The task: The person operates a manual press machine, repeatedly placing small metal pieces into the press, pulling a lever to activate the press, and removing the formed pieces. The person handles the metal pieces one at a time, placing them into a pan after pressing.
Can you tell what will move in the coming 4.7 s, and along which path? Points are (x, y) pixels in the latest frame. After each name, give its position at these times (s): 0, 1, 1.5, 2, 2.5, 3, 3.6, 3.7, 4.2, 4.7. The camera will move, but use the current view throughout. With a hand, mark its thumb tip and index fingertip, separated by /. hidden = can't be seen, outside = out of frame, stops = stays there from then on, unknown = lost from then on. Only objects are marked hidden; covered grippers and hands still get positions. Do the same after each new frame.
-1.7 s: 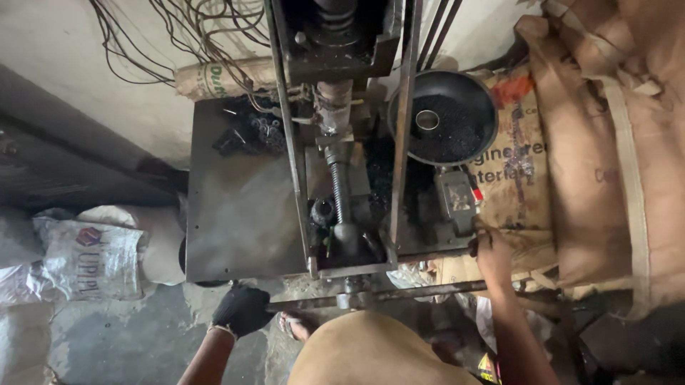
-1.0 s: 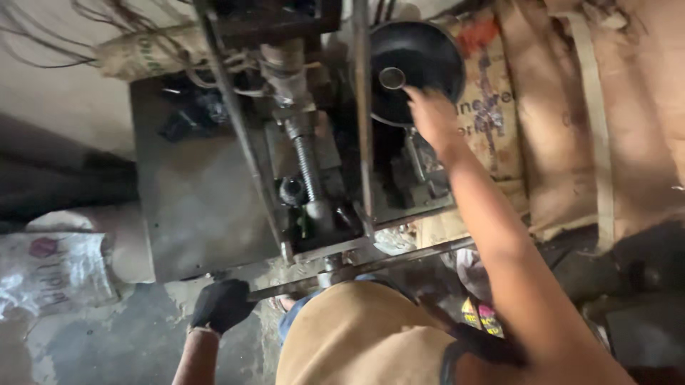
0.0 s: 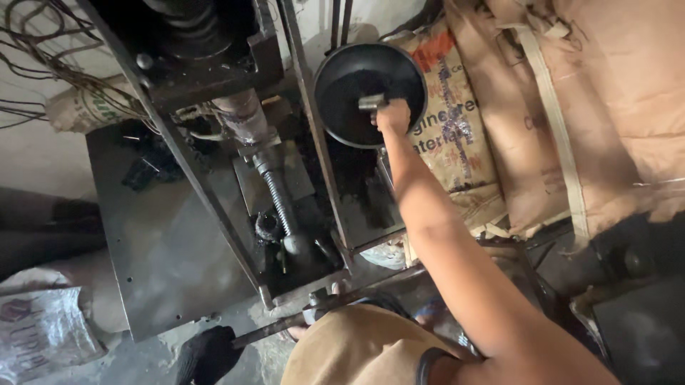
small steel cup: (371, 103) hidden hidden outside (396, 125) stops
long steel screw handle bar: (323, 310) (334, 302) (332, 309) (336, 310) (340, 298) (342, 303) (340, 302) (340, 302) (340, 305) (337, 295)
left hand: (242, 337)/(232, 339) (248, 344)/(239, 339) (246, 348)/(237, 341) (246, 347)/(238, 342) (255, 336)/(246, 332) (252, 317)/(244, 316) (254, 336)/(247, 336) (255, 337)/(248, 335) (252, 341)/(245, 339) (258, 331)/(248, 329)

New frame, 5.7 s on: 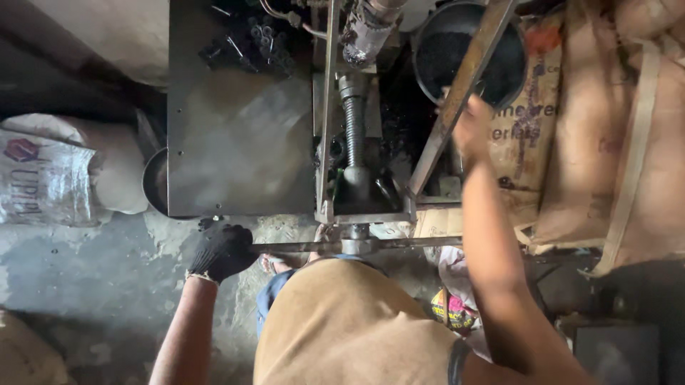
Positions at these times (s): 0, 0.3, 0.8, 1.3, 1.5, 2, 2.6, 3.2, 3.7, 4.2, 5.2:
long steel screw handle bar: (360, 246) (356, 251) (366, 239) (379, 242) (386, 242) (380, 250) (396, 237) (363, 246) (354, 246) stops
two-part metal mold block: (354, 71) (354, 71) (354, 71) (354, 71) (354, 71) (354, 71) (354, 71) (354, 71) (354, 71) (337, 74) (245, 163)
left hand: (256, 249)/(245, 247) (253, 253)/(241, 250) (255, 251)/(244, 246) (260, 253)/(251, 252) (262, 254)/(255, 253) (287, 253)/(291, 242) (227, 218)/(233, 209) (234, 213)/(241, 206) (324, 109)/(316, 88) (333, 73)/(309, 57) (252, 183)/(225, 135)
right hand: (450, 102)/(448, 98) (378, 62)/(379, 52) (526, 41)/(539, 24) (524, 223)/(537, 219) (532, 239)/(544, 235) (491, 260)/(500, 254) (370, 227)/(372, 230) (535, 269)/(530, 264) (402, 61)/(402, 66) (383, 78)/(384, 81) (359, 181)/(362, 183)

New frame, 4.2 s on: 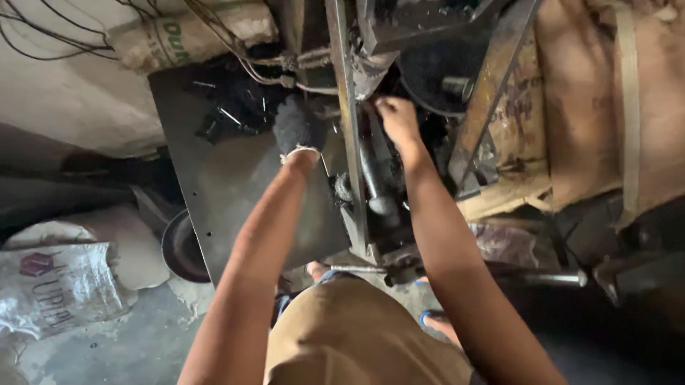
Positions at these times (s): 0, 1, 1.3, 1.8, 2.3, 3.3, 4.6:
two-part metal mold block: (327, 109) (269, 232) (271, 235) (297, 225) (272, 232) (266, 248) (267, 251)
left hand: (328, 112)/(298, 103) (287, 248)/(247, 212) (284, 239)/(265, 199) (307, 241)/(299, 191) (280, 254)/(250, 211) (274, 277)/(224, 231) (270, 278)/(231, 238)
right hand: (376, 101)/(375, 102) (394, 217)/(398, 217) (393, 215)/(397, 215) (396, 209)/(400, 210) (361, 259)/(359, 252) (283, 240)/(284, 232) (311, 251)/(285, 220)

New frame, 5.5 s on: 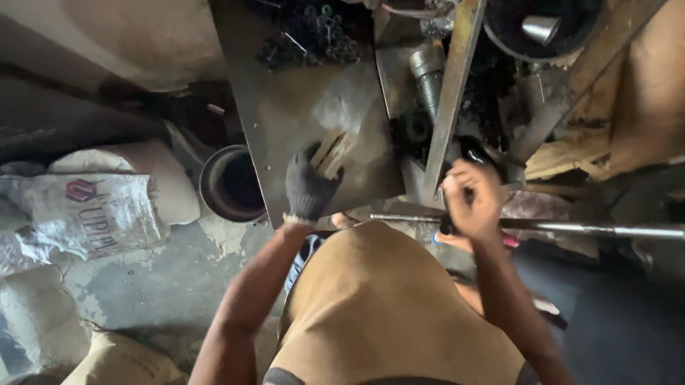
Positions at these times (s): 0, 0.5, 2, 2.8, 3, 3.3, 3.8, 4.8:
long steel screw handle bar: (455, 222) (455, 222) (455, 222) (433, 218) (435, 229) (448, 217) (451, 228) (444, 215)
two-part metal mold block: (333, 153) (391, 57) (398, 53) (406, 42) stops
left hand: (341, 168)/(318, 143) (392, 81)/(365, 55) (375, 84)/(372, 72) (305, 219)/(303, 204) (305, 219)/(306, 206) (334, 220)/(338, 207) (377, 242)/(377, 229) (376, 251)/(363, 241)
right hand: (445, 177)/(452, 165) (464, 149)/(470, 142) (474, 164)/(476, 153) (410, 229)/(401, 221) (417, 256)/(406, 242) (638, 223)/(630, 218) (628, 192)/(647, 189) (570, 160)/(557, 157)

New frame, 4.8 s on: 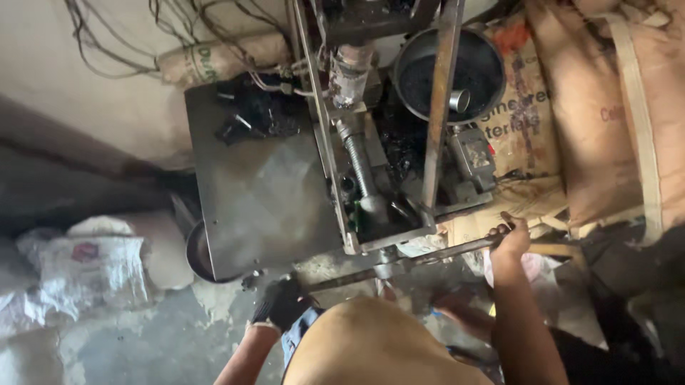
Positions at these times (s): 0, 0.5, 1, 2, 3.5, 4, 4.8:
long steel screw handle bar: (392, 267) (375, 261) (378, 262) (382, 270) (387, 272) stops
left hand: (313, 299)/(302, 289) (321, 282)/(320, 281) (329, 286)/(325, 286) (348, 294)/(336, 294) (346, 290)/(335, 295) (349, 293)/(337, 294) (352, 294)/(339, 295)
right hand: (514, 214)/(503, 211) (527, 184)/(529, 177) (477, 153)/(478, 141) (471, 142)/(472, 138) (476, 141)/(478, 143) (477, 140)/(478, 141) (490, 137)/(484, 136)

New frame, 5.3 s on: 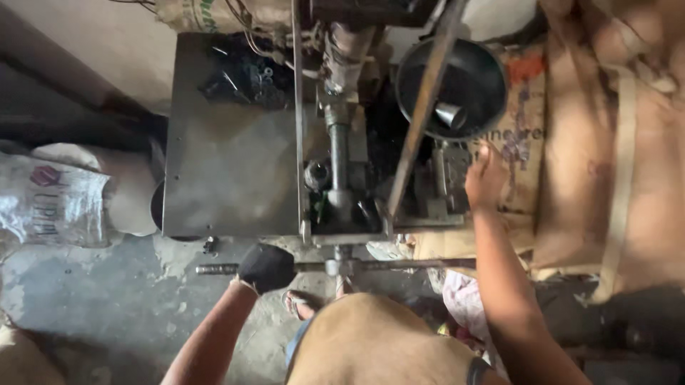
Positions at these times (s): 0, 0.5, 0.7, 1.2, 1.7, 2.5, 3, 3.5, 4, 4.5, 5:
long steel screw handle bar: (342, 266) (342, 260) (344, 262) (342, 261) (345, 263) (347, 260) (354, 263) (354, 271) (342, 266) (365, 268) (309, 252)
left hand: (291, 269)/(284, 270) (289, 269)/(284, 267) (291, 270)/(285, 267) (258, 270)/(245, 262) (246, 270)/(236, 266) (248, 269)/(238, 263) (244, 270)/(239, 267) (283, 265)/(287, 255) (216, 230)/(223, 222) (221, 238)/(229, 229) (240, 215)/(249, 209)
right hand: (485, 147)/(481, 139) (472, 189)/(474, 187) (479, 197)/(479, 190) (485, 205)/(482, 197) (438, 131)/(437, 124) (477, 77)/(482, 72) (517, 242)/(507, 244) (569, 296)/(540, 297) (264, 254)/(270, 250) (483, 255)/(476, 251) (448, 259)/(446, 253)

